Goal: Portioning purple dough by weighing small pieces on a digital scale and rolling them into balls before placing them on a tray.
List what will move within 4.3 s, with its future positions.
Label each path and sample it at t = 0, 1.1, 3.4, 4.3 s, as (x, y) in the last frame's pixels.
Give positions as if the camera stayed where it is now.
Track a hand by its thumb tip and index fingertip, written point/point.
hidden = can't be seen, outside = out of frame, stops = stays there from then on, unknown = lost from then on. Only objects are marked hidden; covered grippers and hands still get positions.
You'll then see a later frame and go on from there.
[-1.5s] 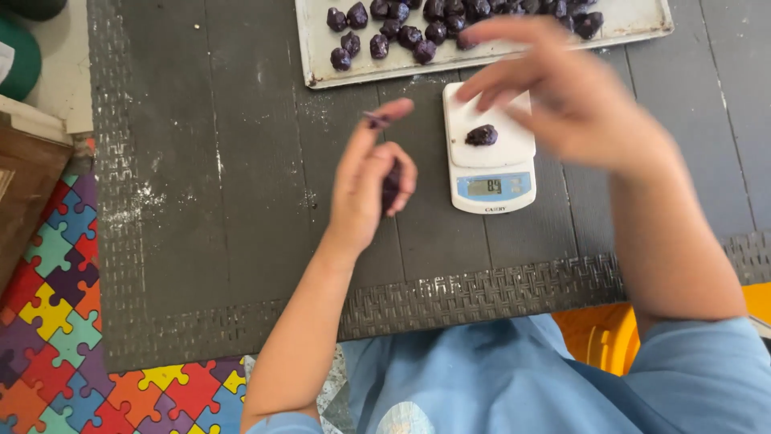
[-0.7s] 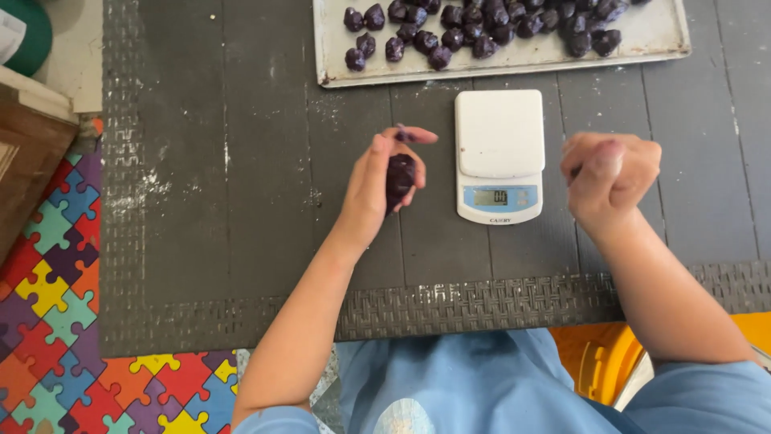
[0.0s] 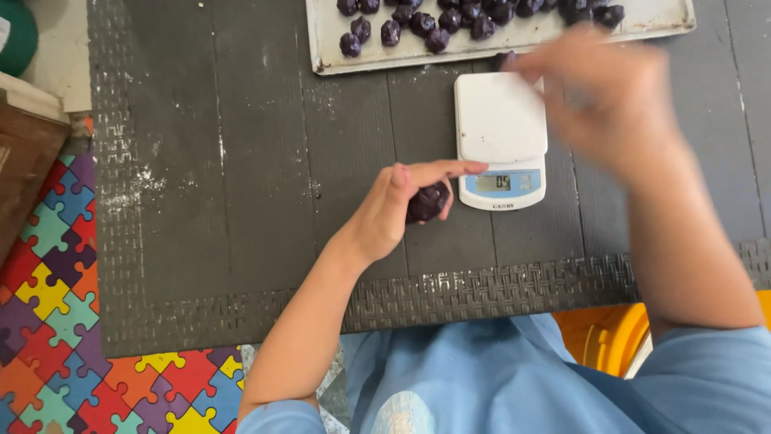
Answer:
purple dough lump: (425, 201) (407, 177) (405, 165) (419, 124)
small purple dough piece: (506, 61) (514, 106) hidden hidden
left hand: (399, 170)/(483, 173) (383, 140)/(451, 151) (395, 129)/(417, 109) (350, 56)/outside
right hand: (523, 85)/(524, 83) (525, 105)/(512, 87) (590, 66)/outside (463, 161)/(439, 73)

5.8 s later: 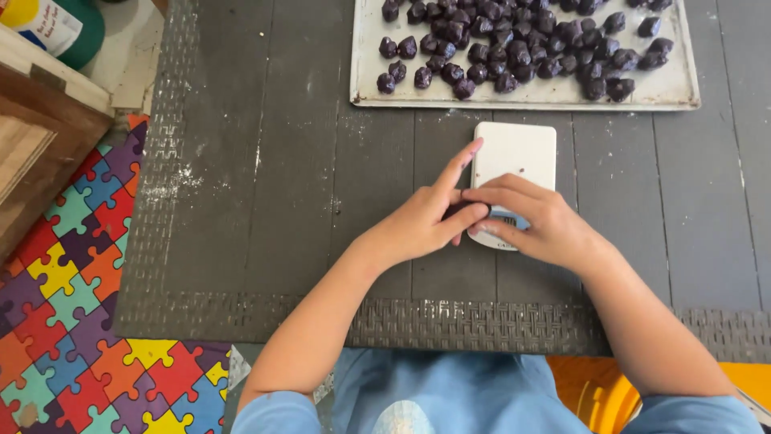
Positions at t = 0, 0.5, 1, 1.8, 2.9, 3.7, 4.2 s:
purple dough lump: (467, 212) (395, 159) (399, 167) (407, 182) (475, 225) (384, 146) hidden
small purple dough piece: hidden (567, 145) (524, 158) (602, 128) hidden hidden hidden
left hand: (480, 213)/(478, 141) (389, 131)/(425, 112) (388, 126)/(390, 174) (412, 134)/(411, 180) (480, 218)/(482, 141) (368, 124)/(384, 114) (450, 170)/(440, 190)
right hand: (476, 225)/(465, 198) (558, 158)/(577, 135) (596, 130)/(581, 123) (609, 123)/(598, 120) (485, 247)/(477, 205) (577, 142)/(567, 124) (506, 187)/(513, 160)

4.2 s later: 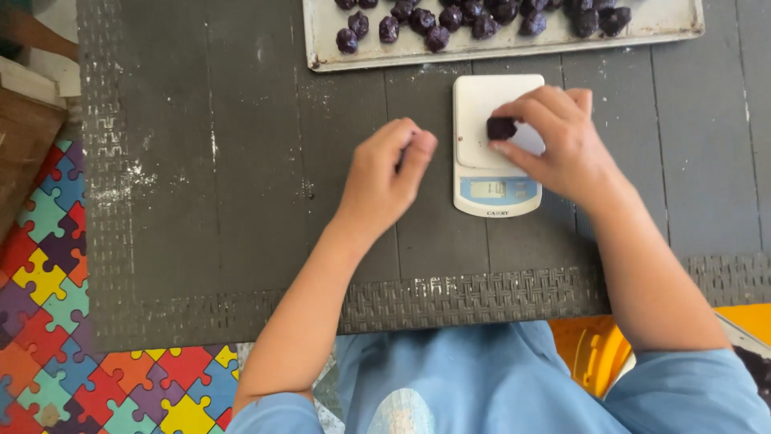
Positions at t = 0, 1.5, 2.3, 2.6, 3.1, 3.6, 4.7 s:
purple dough lump: hidden (378, 150) (408, 177) (363, 160) (343, 149) (412, 148) (397, 117)
small purple dough piece: (501, 128) (514, 118) (573, 113) (525, 122) (568, 111) hidden hidden
left hand: (428, 140)/(420, 163) (361, 107)/(402, 103) (416, 143)/(424, 175) (361, 113)/(365, 169) (303, 96)/(347, 158) (384, 108)/(432, 125) (402, 128)/(416, 83)
right hand: (493, 150)/(499, 119) (526, 133)/(512, 102) (555, 125)/(561, 103) (641, 75)/(622, 38) (545, 116)/(562, 104) outside/(741, 69) (549, 106)/(539, 89)

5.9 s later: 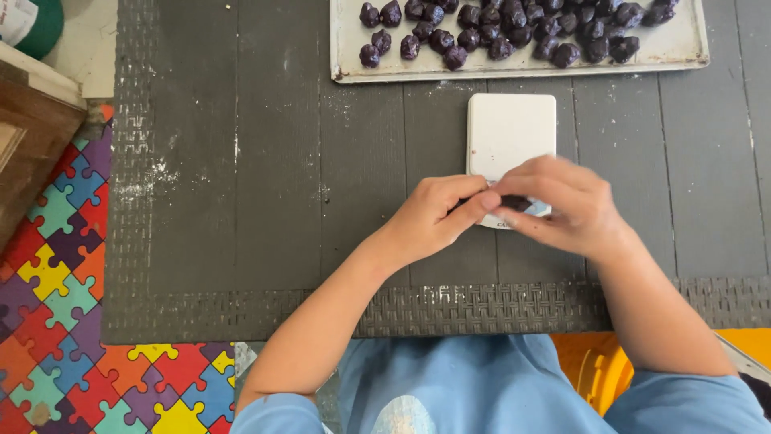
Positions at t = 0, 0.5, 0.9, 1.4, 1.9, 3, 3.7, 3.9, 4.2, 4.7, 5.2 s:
purple dough lump: (464, 200) (400, 163) (371, 146) (454, 151) (420, 154) (413, 134) hidden hidden hidden hidden (392, 136)
small purple dough piece: (514, 203) (524, 160) (524, 160) (536, 155) hidden hidden hidden hidden hidden hidden hidden
small purple dough piece: hidden hidden hidden hidden hidden (529, 141) (511, 155) (488, 181) (548, 180) (533, 139) (540, 142)
left hand: (492, 194)/(473, 220) (402, 137)/(407, 163) (337, 109)/(374, 77) (462, 171)/(467, 124) (402, 122)/(449, 165) (437, 146)/(434, 143) (461, 167)/(463, 182) (485, 184)/(466, 196) (481, 188)/(461, 214) (406, 135)/(400, 185) (377, 109)/(398, 127)
right hand: (493, 212)/(494, 190) (609, 135)/(579, 75) (532, 174)/(520, 134) (526, 158)/(515, 140) (640, 6)/outside (567, 134)/(562, 103) (505, 174)/(504, 139) (487, 194)/(480, 170) (532, 175)/(533, 173) (745, 98)/(652, 78) (524, 157)/(538, 138)

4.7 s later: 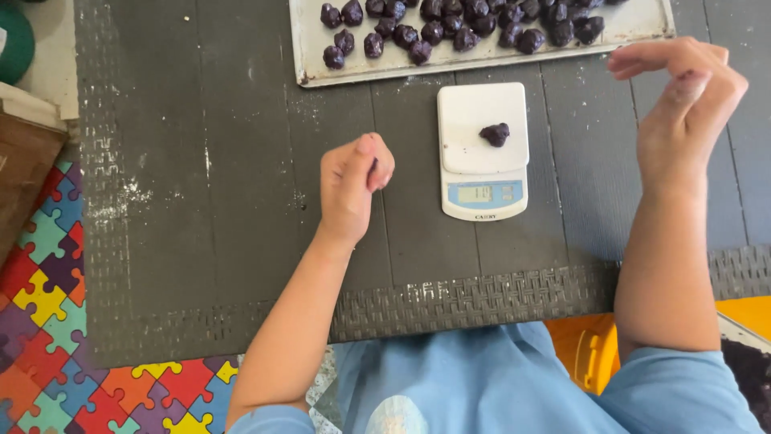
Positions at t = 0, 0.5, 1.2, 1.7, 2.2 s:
purple dough lump: hidden (355, 142) (450, 155) (560, 171) (485, 115)
left hand: (367, 141)/(368, 190) (339, 115)/(363, 131) (410, 149)/(427, 171) (402, 171)/(408, 100) (392, 137)/(413, 107)
right hand: (695, 78)/(611, 62) (495, 150)/(508, 130) outside (564, 195)/(560, 165) (607, 95)/(606, 73)

